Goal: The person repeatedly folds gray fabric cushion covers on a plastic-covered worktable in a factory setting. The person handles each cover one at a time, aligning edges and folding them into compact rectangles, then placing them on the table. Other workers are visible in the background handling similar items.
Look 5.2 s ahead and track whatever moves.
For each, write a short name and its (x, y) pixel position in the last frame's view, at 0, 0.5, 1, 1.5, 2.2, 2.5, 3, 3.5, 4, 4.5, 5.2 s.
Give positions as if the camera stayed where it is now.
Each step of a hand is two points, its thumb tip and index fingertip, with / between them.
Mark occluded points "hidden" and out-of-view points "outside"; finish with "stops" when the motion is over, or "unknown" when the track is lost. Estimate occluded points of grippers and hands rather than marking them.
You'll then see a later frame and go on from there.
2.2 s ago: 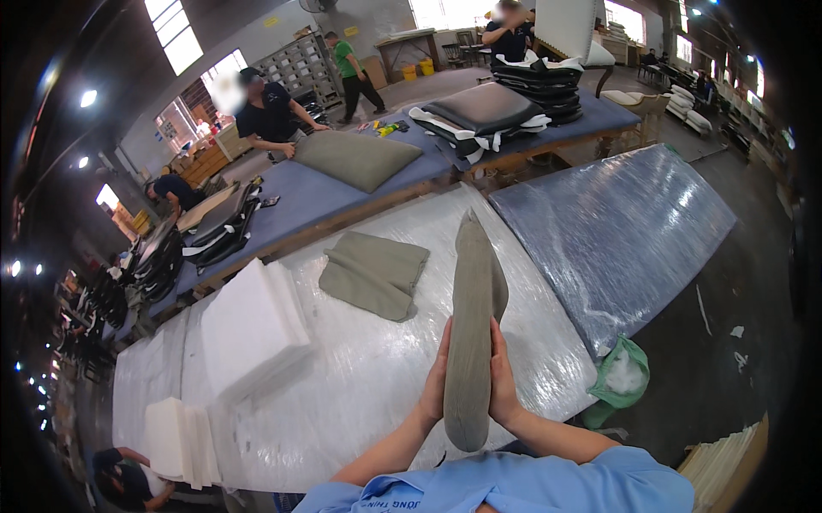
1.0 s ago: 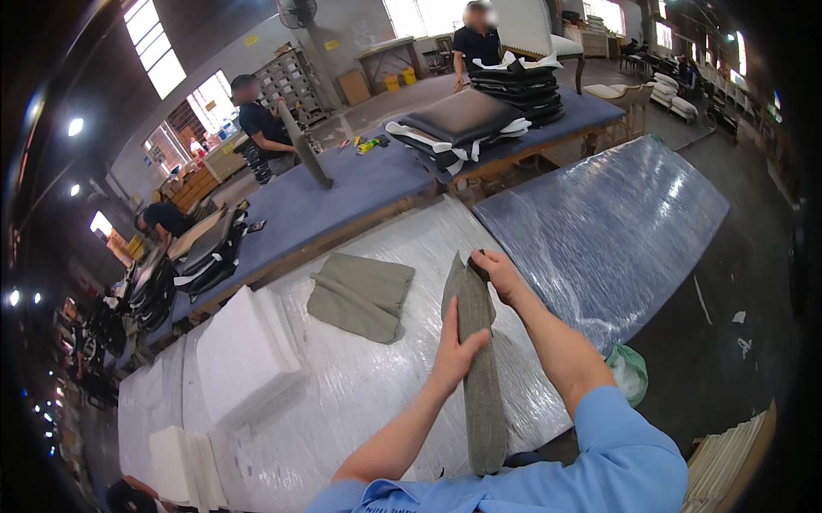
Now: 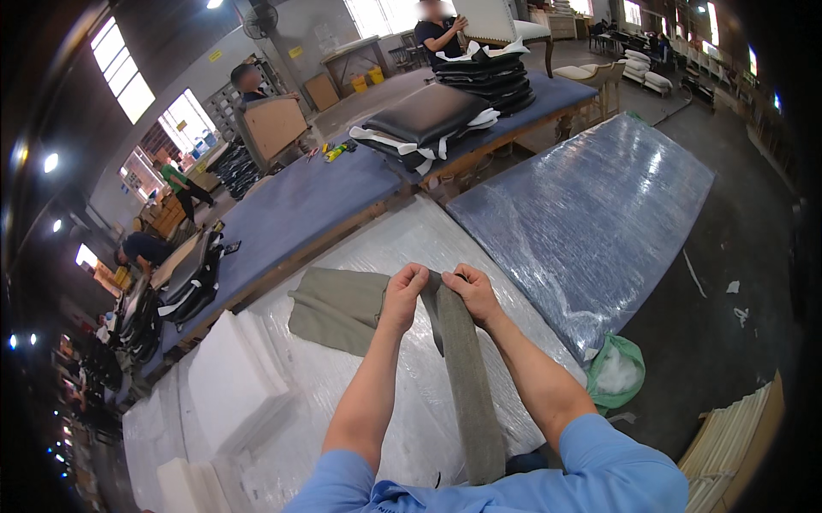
gray-green fabric-covered cushion with an open flap: (466, 372) (465, 379) (464, 374) (467, 372) (472, 378) (471, 381) (466, 381) (473, 381) (440, 384) (445, 371) (442, 388)
left hand: (425, 269)/(430, 273) (426, 239)/(434, 252) (426, 234)/(439, 258) (461, 276)/(464, 285) (464, 294)/(463, 289) (462, 291)/(463, 287) (457, 293)/(460, 288) (463, 288)/(465, 286) (408, 292)/(411, 296) (343, 308)/(349, 307) (332, 369)/(345, 364)
right hand: (444, 273)/(448, 284) (440, 275)/(446, 292) (449, 276)/(449, 281) (454, 242)/(457, 260) (436, 248)/(445, 257) (435, 248)/(442, 256) (435, 249)/(443, 260) (441, 245)/(448, 256) (517, 375)/(518, 385) (558, 354)/(543, 357) (556, 329)/(538, 336)

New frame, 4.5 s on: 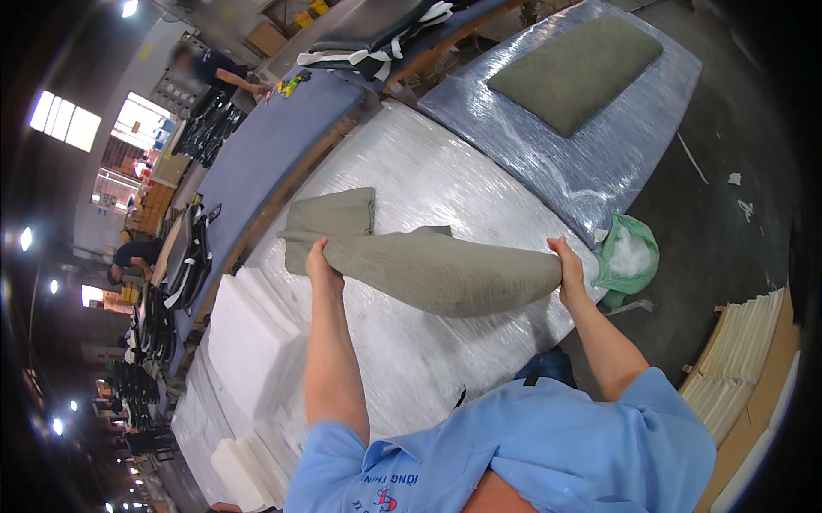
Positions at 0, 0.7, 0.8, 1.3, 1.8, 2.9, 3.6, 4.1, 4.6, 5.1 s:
gray-green fabric-covered cushion with an open flap: (446, 273) (446, 293) (453, 303) (490, 326) (485, 326) (501, 358) (503, 353) (509, 349) (515, 338) (506, 341)
left hand: (324, 233)/(330, 230) (329, 300)/(342, 291) (334, 321)/(347, 311) (386, 349)/(406, 339) (430, 330)/(428, 336) (435, 353)/(431, 344) (444, 348)/(440, 348) (445, 345)/(444, 349) (448, 342)/(446, 346) (440, 353)/(440, 357)
right hand: (563, 237)/(548, 243) (556, 211)/(537, 220) (555, 212)/(535, 224) (584, 210)/(571, 226) (551, 199)/(543, 219) (451, 318)/(444, 312) (455, 309)/(453, 309) (458, 311)/(460, 308) (468, 292)/(468, 288) (466, 279)/(464, 278)

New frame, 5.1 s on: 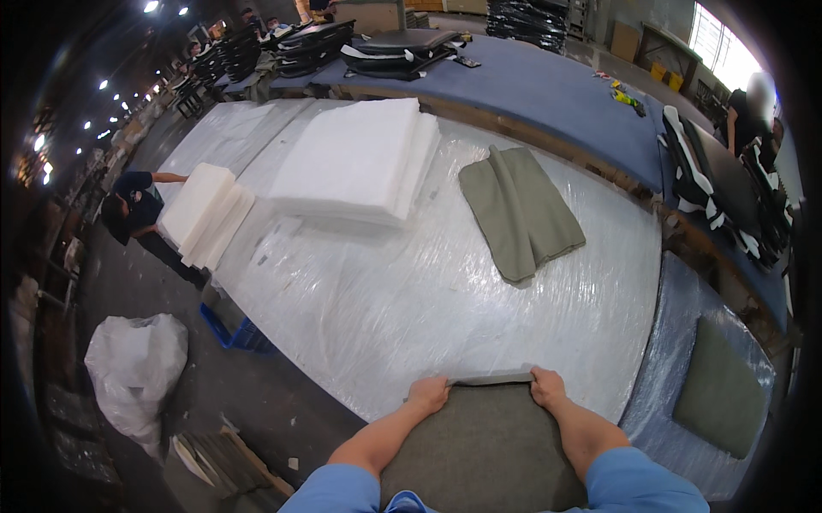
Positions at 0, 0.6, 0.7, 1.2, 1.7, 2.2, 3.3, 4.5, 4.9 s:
gray-green fabric-covered cushion with an open flap: (485, 445) (483, 450) (483, 452) (480, 459) (480, 460) (485, 452) (508, 440) (505, 413) (507, 415)
left hand: (451, 386)/(444, 385) (448, 379)/(441, 377) (446, 380)/(439, 378) (447, 381)/(438, 380) (445, 381)/(436, 381) (435, 372)/(426, 371) (351, 408)/(383, 405) (368, 388)/(398, 379) (372, 400)/(393, 382)
right hand: (534, 381)/(533, 376) (534, 373)/(535, 370) (534, 374)/(534, 371) (531, 378)/(532, 374) (531, 379)/(530, 376) (531, 370)/(535, 363) (652, 418)/(615, 419) (645, 381)/(613, 377) (646, 376)/(615, 372)

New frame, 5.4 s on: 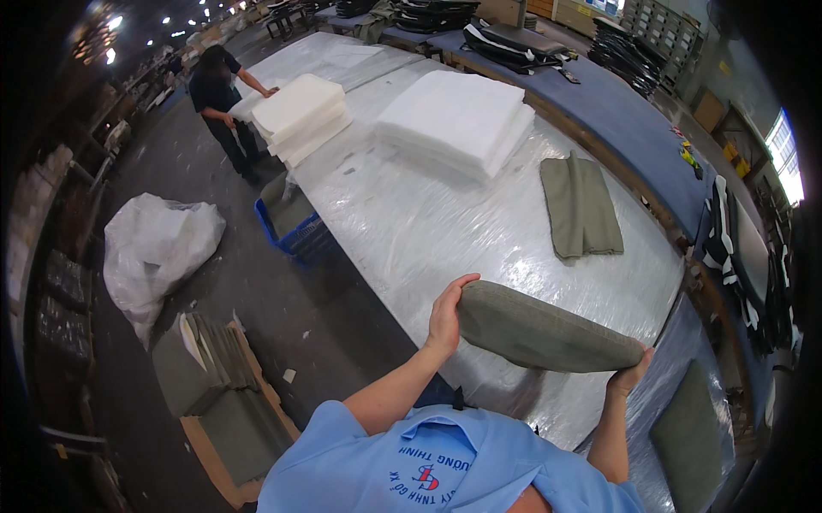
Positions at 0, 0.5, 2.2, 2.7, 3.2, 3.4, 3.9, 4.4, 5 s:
gray-green fabric-covered cushion with an open flap: (545, 333) (546, 338) (500, 382) (503, 369) (538, 363) (569, 342) (578, 354) (590, 348) (597, 340)
left hand: (457, 286)/(477, 276) (462, 290)/(480, 284) (454, 320)/(457, 324) (472, 327)/(470, 316) (476, 314)/(473, 300) (518, 328)/(511, 308) (521, 422)/(561, 366) (534, 411)/(571, 357) (549, 414)/(587, 365)
right hand: (654, 349)/(632, 338) (653, 356)/(631, 345) (558, 362)/(556, 360) (564, 361)/(557, 359) (611, 360)/(624, 350) (614, 334)/(647, 315) (602, 351)/(635, 351) (617, 327)/(651, 332) (648, 294)/(673, 294)

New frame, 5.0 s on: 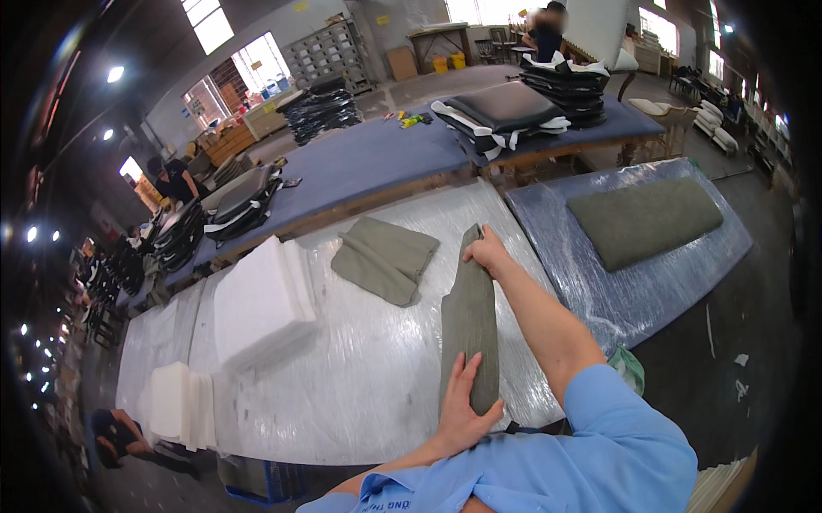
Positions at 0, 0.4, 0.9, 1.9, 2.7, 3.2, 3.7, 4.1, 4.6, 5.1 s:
gray-green fabric-covered cushion with an open flap: (470, 330) (450, 334) (456, 336) (454, 330) (456, 326) (458, 332) (450, 337) (429, 343) (420, 382) (429, 333)
left hand: (500, 406)/(476, 358) (479, 418)/(452, 369) (431, 269)/(421, 261) (433, 211)/(431, 235) (442, 218)/(461, 237) (465, 248)/(452, 257) (444, 256)/(435, 259) (379, 259)/(387, 263) (345, 384)/(365, 383) (423, 388)/(422, 382)
right hand: (465, 256)/(484, 224) (454, 232)/(448, 235) (456, 228)/(452, 241) (447, 240)/(438, 253) (467, 233)/(464, 238) (445, 212)/(455, 233) (424, 219)/(433, 240) (509, 370)/(510, 391) (511, 353)/(500, 357) (439, 339)/(458, 300)

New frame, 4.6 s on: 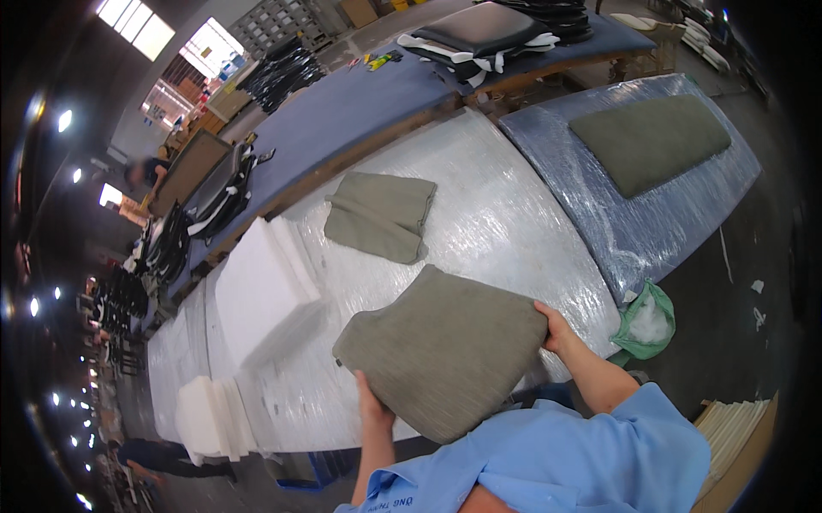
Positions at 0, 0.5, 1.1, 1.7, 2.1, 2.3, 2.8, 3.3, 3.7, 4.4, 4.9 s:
gray-green fabric-covered cushion with an open flap: (441, 349) (442, 302) (419, 343) (410, 353) (422, 347) (433, 334) (437, 314) (446, 306) (440, 303) (442, 306) (442, 296)
left hand: (361, 370)/(382, 360) (446, 359)/(443, 347) (444, 373)/(413, 333) (448, 400)/(401, 355) (459, 396)/(410, 353) (465, 368)/(413, 327) (420, 283)/(376, 265) (382, 237)/(364, 234) (365, 228)/(366, 216) (358, 190)/(370, 211) (343, 196)/(375, 207)
right hand: (533, 300)/(521, 305) (458, 321)/(473, 267) (464, 381)/(452, 331) (442, 387)/(432, 346) (403, 308)/(408, 260) (387, 255)/(397, 210) (376, 217)/(374, 224) (393, 206)/(395, 214) (392, 209)/(390, 210) (385, 218)/(388, 233) (396, 199)/(393, 209)

